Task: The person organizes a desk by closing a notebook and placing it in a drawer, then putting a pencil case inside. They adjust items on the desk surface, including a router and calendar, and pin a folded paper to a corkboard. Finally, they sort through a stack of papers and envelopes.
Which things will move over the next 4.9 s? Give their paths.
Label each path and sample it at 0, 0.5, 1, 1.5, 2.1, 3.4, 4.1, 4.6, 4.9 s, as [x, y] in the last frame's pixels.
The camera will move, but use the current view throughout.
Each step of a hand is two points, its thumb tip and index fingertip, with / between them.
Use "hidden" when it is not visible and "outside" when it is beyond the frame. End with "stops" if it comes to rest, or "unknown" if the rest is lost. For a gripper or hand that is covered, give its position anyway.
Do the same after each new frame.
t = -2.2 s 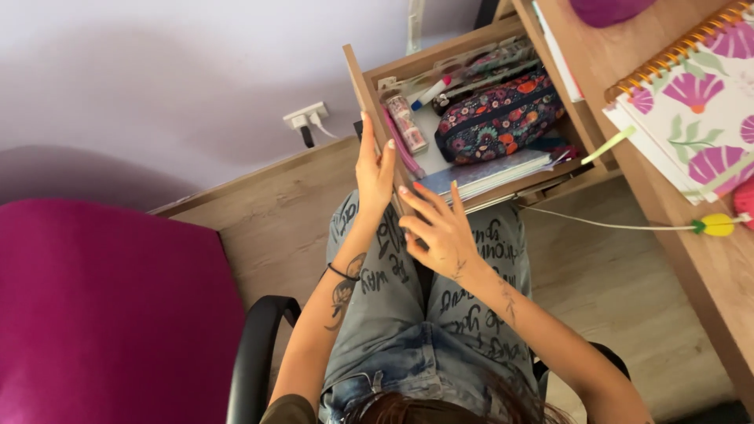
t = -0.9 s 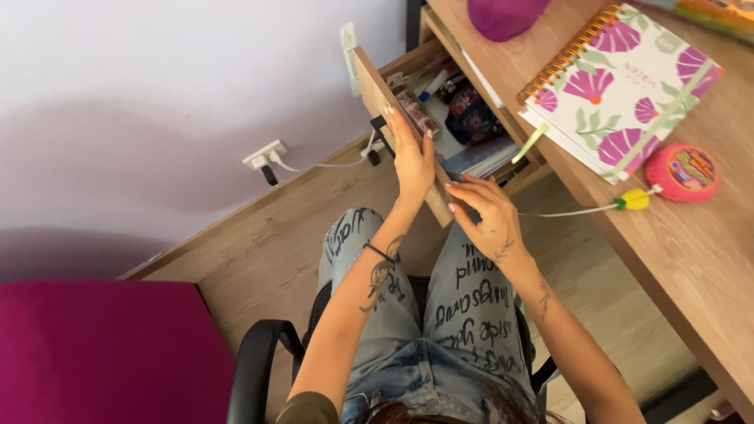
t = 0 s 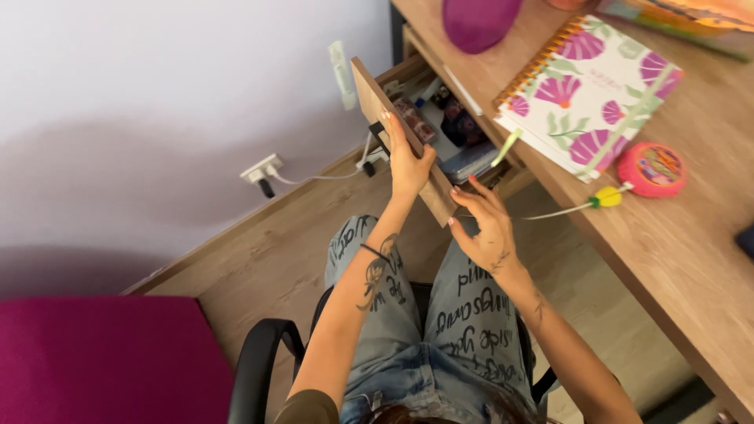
wooden desk drawer: [434, 132] [383, 160] [374, 174] stops
floral spiral notebook: [589, 94] [589, 94] [589, 94] [589, 94] [590, 99] [404, 140] [378, 127] [372, 121] [376, 121]
left hand: [429, 147]/[389, 109] [326, 210]/[284, 174] [350, 203]/[319, 153] [500, 121]/[533, 86] [501, 132]/[526, 104] [352, 153]/[335, 140] [360, 145]/[336, 137] [372, 153]/[362, 134] [323, 186]/[301, 155]
right hand: [449, 218]/[450, 195] [357, 282]/[344, 264] [393, 218]/[381, 198] [536, 155]/[543, 140] [557, 144]/[581, 118] [415, 221]/[414, 182] [406, 172]/[398, 143] [404, 149]/[392, 133] [396, 179]/[390, 147]

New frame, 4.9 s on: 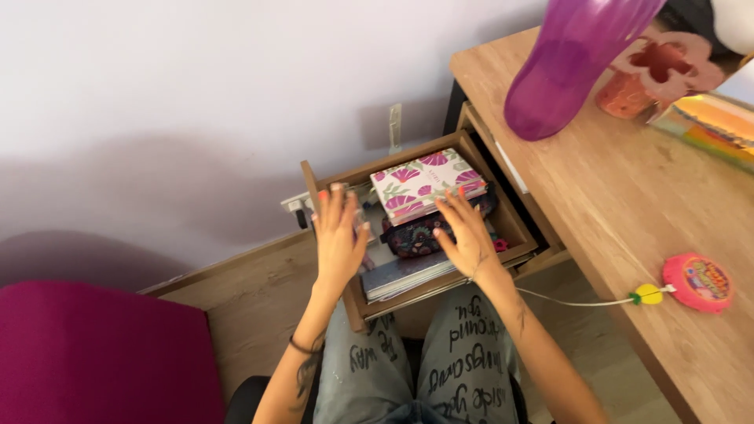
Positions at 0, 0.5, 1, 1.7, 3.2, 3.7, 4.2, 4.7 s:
wooden desk drawer: [418, 226] [427, 224] [440, 221] [465, 206] [490, 192] [503, 199] stops
left hand: [366, 228]/[353, 196] [383, 241]/[362, 208] [399, 236]/[383, 203] [448, 209]/[431, 182] [489, 265]/[484, 221] [476, 280]/[484, 249] [482, 283]/[491, 249] [491, 278]/[499, 238]
right hand: [435, 233]/[434, 203] [443, 223]/[459, 190] [455, 233]/[461, 191] [449, 266]/[451, 237] [516, 273]/[528, 239] [498, 305]/[498, 271] [487, 312]/[499, 280] [486, 313]/[501, 282]

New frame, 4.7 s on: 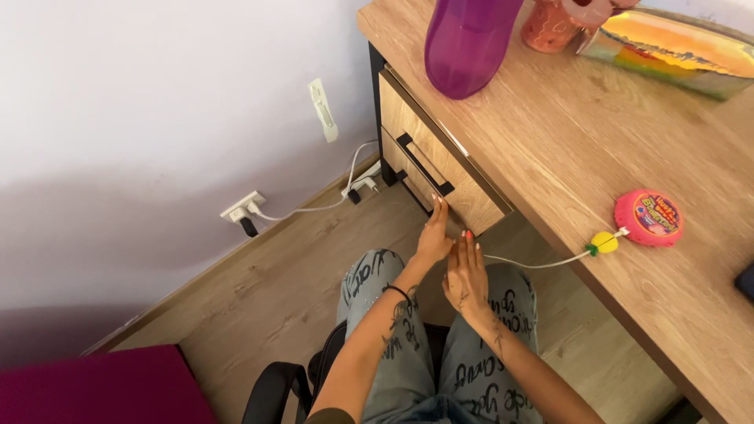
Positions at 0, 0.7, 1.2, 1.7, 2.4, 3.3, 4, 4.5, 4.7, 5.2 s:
flower-shaped pink vase: [563, 21] [563, 21] [563, 21] [563, 21] outside outside outside outside stops
left hand: [446, 238]/[445, 197] [435, 212]/[454, 200] [542, 178]/[574, 164] [567, 99]/[549, 40] [575, 3]/outside outside outside outside outside [751, 5]/outside
right hand: [448, 275]/[455, 242] [476, 277]/[470, 255] [578, 235]/[603, 188] [599, 51]/[623, 11] outside outside outside outside outside outside

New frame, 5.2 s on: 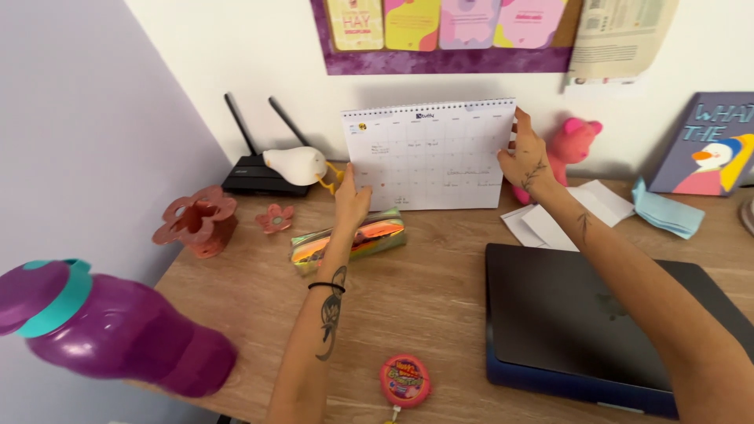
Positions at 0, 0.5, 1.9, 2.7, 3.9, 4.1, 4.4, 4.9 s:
white spiral desk calendar: [430, 157] [446, 148] [426, 166] stops
small pink flower ornament: [275, 219] [275, 219] [275, 219] [275, 219] [279, 217] [270, 220] [260, 225] [255, 235]
left hand: [369, 190]/[351, 163] [387, 185]/[366, 151] [296, 199]/[281, 189] [274, 196]/[261, 187] [267, 239]/[246, 231] [264, 241]/[235, 233] [268, 242]/[235, 234] [304, 238]/[305, 226]
right hand: [503, 150]/[515, 108] [512, 162]/[526, 121] [309, 169]/[317, 144] [304, 168]/[299, 144] [301, 213]/[301, 210] [291, 216]/[293, 212] [279, 223]/[282, 216] [365, 218]/[359, 209]

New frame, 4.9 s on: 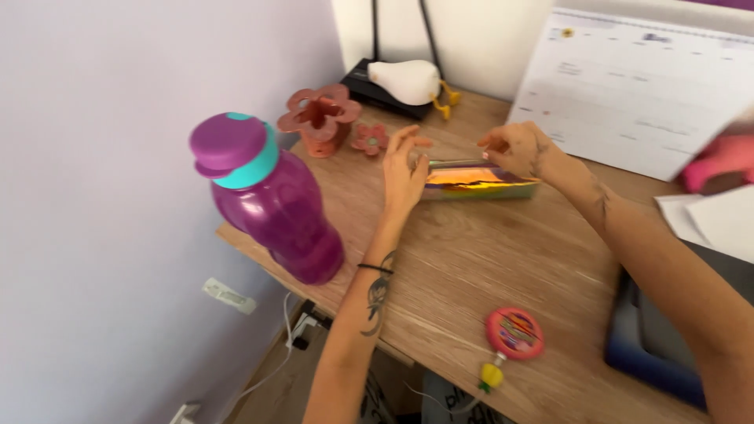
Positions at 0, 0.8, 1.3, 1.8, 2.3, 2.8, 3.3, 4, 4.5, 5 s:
purple water bottle: [269, 203] [269, 203] [269, 203] [269, 203] [285, 193] [276, 141] [264, 123] [268, 149] stops
iridescent pencil case: [474, 180] [468, 214] [422, 233] [427, 217] [420, 229] [420, 229] [420, 229] [373, 196] [364, 199] [364, 199]
left hand: [424, 160]/[429, 147] [451, 259]/[444, 245] [410, 274]/[399, 233] [415, 264]/[406, 222] [342, 264]/[258, 243] [335, 211]/[256, 188] [322, 194]/[249, 177] [376, 238]/[350, 201] [381, 260]/[327, 222] [510, 350]/[509, 322]
right hand: [490, 155]/[484, 144] [490, 219]/[474, 178] [445, 188]/[434, 165] [426, 230]/[413, 195] [343, 272]/[338, 227] [335, 227]/[326, 174] [404, 197]/[391, 163] [370, 206]/[380, 169] [466, 290]/[456, 246] [662, 393]/[643, 345]

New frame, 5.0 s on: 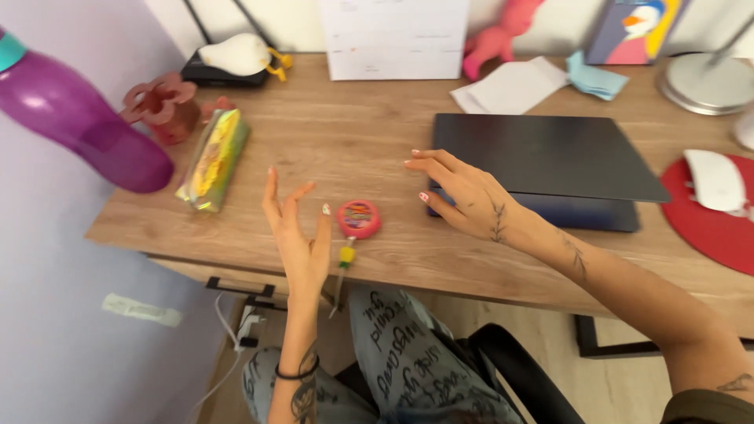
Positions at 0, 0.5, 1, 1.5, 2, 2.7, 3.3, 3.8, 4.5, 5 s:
dark laptop: [544, 165] [544, 165] [523, 165] [522, 166] [500, 185] [491, 190] [506, 188] [498, 193] stops
left hand: [325, 208]/[314, 186] [426, 235]/[416, 197] [402, 150]/[399, 145] [460, 99]/[449, 104] [462, 101]/[439, 125] [451, 116]/[430, 132] [446, 135]/[414, 134] [515, 112]/[508, 93] outside outside
right hand: [427, 195]/[408, 169] [616, 171]/[614, 150] [652, 124]/[619, 125] [650, 119]/[612, 114] [632, 143]/[599, 137] [622, 151]/[596, 142] [645, 148]/[622, 140] [598, 118]/[599, 102] outside outside

